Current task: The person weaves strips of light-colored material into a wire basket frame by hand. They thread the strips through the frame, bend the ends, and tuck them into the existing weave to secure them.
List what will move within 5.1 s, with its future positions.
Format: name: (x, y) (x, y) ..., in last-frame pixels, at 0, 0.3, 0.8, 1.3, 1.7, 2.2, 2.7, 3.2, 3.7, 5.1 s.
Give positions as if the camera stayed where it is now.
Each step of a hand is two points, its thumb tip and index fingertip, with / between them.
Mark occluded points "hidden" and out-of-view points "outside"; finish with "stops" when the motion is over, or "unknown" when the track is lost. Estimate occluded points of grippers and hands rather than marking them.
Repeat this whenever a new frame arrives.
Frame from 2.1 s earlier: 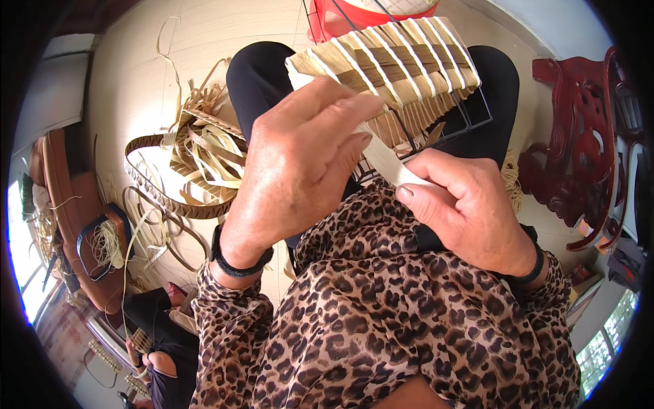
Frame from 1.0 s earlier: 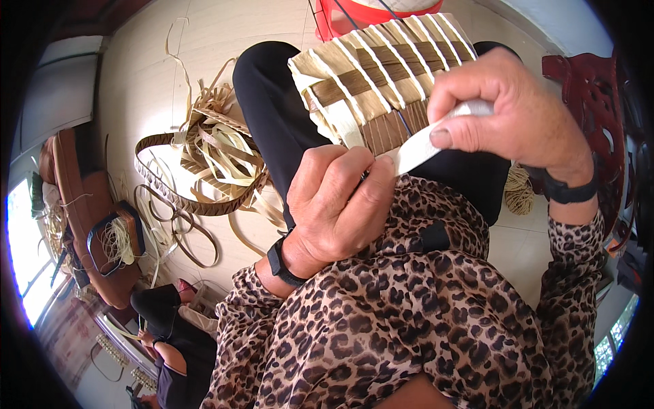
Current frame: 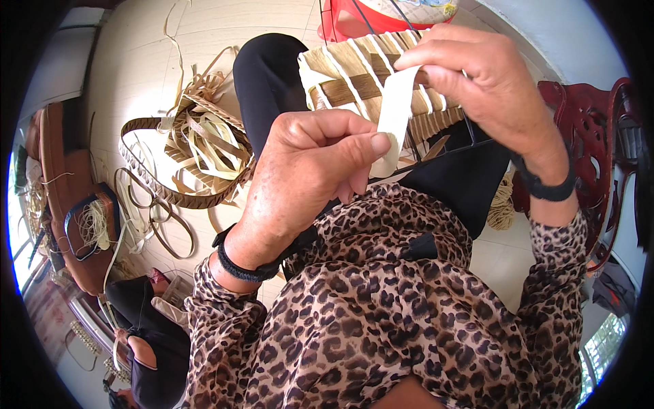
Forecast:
partly woven black wire basket: (376, 94) (368, 80) (376, 40) (376, 40) (376, 40) (391, 72) (404, 79) (398, 92) (381, 86) (388, 78)
flat cream weaving strip: (394, 112) (395, 100) (360, 57) (368, 100) (364, 98) (391, 134) (389, 144) (379, 157) (375, 148) (374, 146)
left hand: (391, 126)/(395, 136) (405, 112)/(406, 126) (384, 71)/(390, 96) (356, 83)/(344, 87) (357, 51)/(338, 65) (346, 48)/(336, 57) (382, 39)/(373, 40) (368, 83)/(356, 83) (371, 65)/(364, 77) (322, 86)/(350, 79)
right hand: (425, 73)/(411, 59) (422, 45)/(416, 43) (363, 53)/(373, 64) (363, 109)/(370, 89) (388, 98)/(383, 76) (414, 105)/(401, 100) (412, 122)/(401, 112) (405, 140)/(395, 130) (398, 130)/(385, 118) (400, 128)/(385, 122)

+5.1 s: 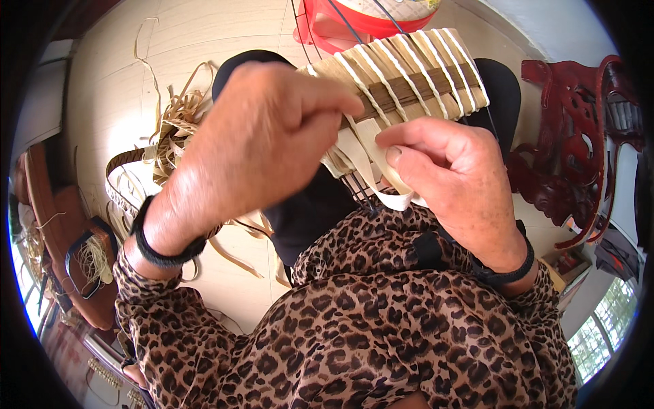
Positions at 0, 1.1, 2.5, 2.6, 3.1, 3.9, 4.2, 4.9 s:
partly woven black wire basket: (399, 104) (405, 88) (400, 95) (400, 101) (390, 109) (413, 94) (402, 90) (395, 105)
flat cream weaving strip: (382, 162) (353, 173) (389, 149) (396, 145) (387, 135) (420, 121) stops
left hand: (331, 108)/(358, 97) (337, 103)/(327, 102) (346, 63)/(340, 66) (352, 67)/(344, 67) (340, 48)/(331, 61) outside/(344, 2) outside (340, 73)/(349, 66)
right hand: (406, 146)/(391, 137) (376, 125)/(363, 116) (418, 118)/(429, 113) (428, 125)/(443, 120) (420, 107)/(427, 100) (373, 49)/(383, 58) (365, 31)/(364, 23) (366, 37)/(373, 39)

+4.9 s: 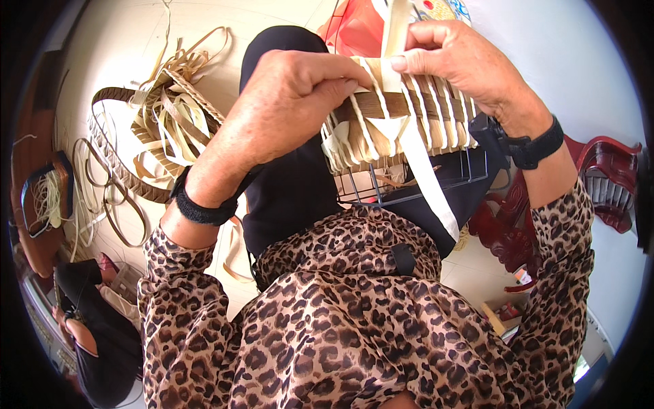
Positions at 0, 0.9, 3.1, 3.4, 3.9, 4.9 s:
flat cream weaving strip: (411, 138) (395, 57) (395, 59) (399, 63) (402, 62) (398, 47)
left hand: (362, 75)/(370, 72) (409, 11)/(421, 17) (416, 10)/(415, 13) (426, 19)/(422, 20) (429, 18)/(421, 21) (390, 37)/(388, 25)
right hand: (395, 54)/(398, 57) (403, 49)/(381, 51) (426, 28)/(411, 25) (420, 32)/(408, 26) (433, 27)/(418, 24) (426, 44)/(403, 36)

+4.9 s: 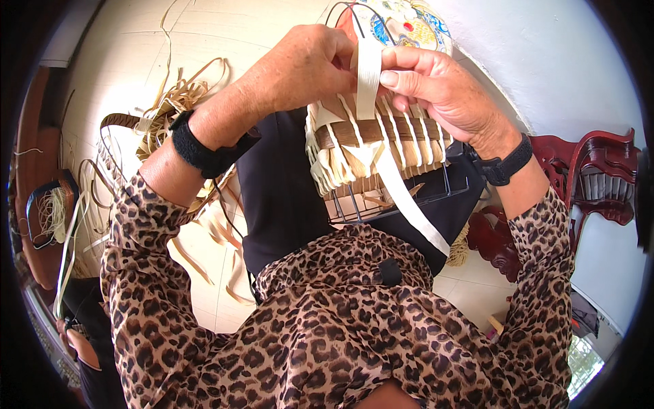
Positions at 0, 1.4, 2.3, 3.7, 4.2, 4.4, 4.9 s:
flat cream weaving strip: (368, 80) (351, 55) (349, 38) (369, 62) (376, 65) (365, 63) (336, 61)
left hand: (361, 71)/(360, 60) outside outside (334, 62)/(349, 48) (375, 157)/(349, 66) (379, 146)/(349, 69) (361, 124)/(332, 74)
right hand: (389, 74)/(370, 69) outside outside (374, 74)/(386, 77) (375, 70)/(395, 80) (368, 71)/(382, 75) (350, 71)/(361, 79)

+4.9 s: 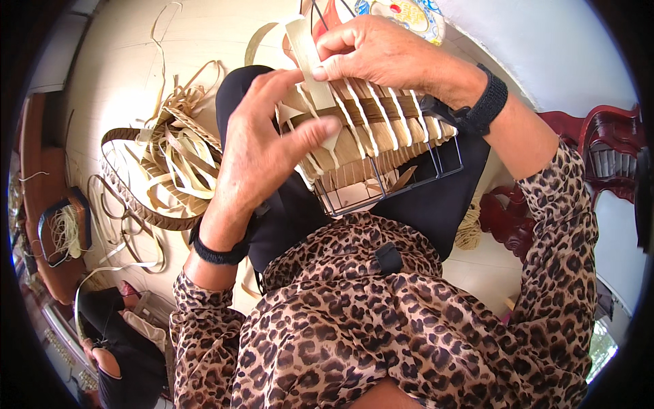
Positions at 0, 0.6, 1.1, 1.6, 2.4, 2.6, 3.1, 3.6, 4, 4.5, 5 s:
partly woven black wire basket: (370, 128) (355, 128) (349, 131) (343, 121) (344, 121) (342, 124) (362, 114) stops
flat cream weaving strip: (307, 56) (306, 69) (296, 68) (275, 65) (287, 57) (284, 59) (296, 55) (293, 32) (345, 31) (357, 28) (382, 2)
left hand: (339, 115)/(305, 69) (318, 73)/(319, 79) (308, 73)/(306, 83) (287, 70)/(281, 80) (297, 67)/(293, 76) (297, 66)/(292, 75) (299, 19)/(291, 34) outside (366, 1)/outside (355, 47)/(360, 47) (345, 28)/(365, 26)
right hand: (321, 64)/(336, 70) (376, 109)/(371, 87) (369, 106)/(362, 86) (388, 81)/(375, 51) (399, 100)/(399, 78) (399, 99)/(391, 78) (526, 71)/outside (516, 42)/outside (350, 40)/outside (372, 9)/(385, 11) (447, 4)/outside

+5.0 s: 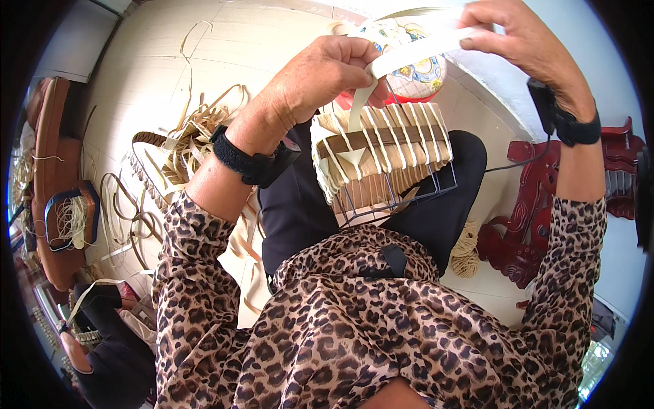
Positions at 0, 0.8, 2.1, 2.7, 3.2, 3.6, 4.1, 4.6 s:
flat cream weaving strip: (409, 53) (397, 46) (364, 115) (351, 119) (345, 90) (354, 87) (360, 113) (394, 107)
left hand: (375, 73)/(391, 72) (362, 57)/(375, 53) (369, 60)/(370, 70) (372, 69)/(377, 82) (355, 63)/(344, 69) (355, 92)/(341, 83) (364, 136)/(371, 128) (389, 150)/(375, 158)
right hand: (463, 60)/(463, 53) (437, 32)/(457, 55) (393, 140)/(393, 134) (376, 122)/(369, 116) (359, 94)/(365, 74) (349, 116)/(349, 96) (394, 122)/(376, 139) (388, 114)/(406, 145)

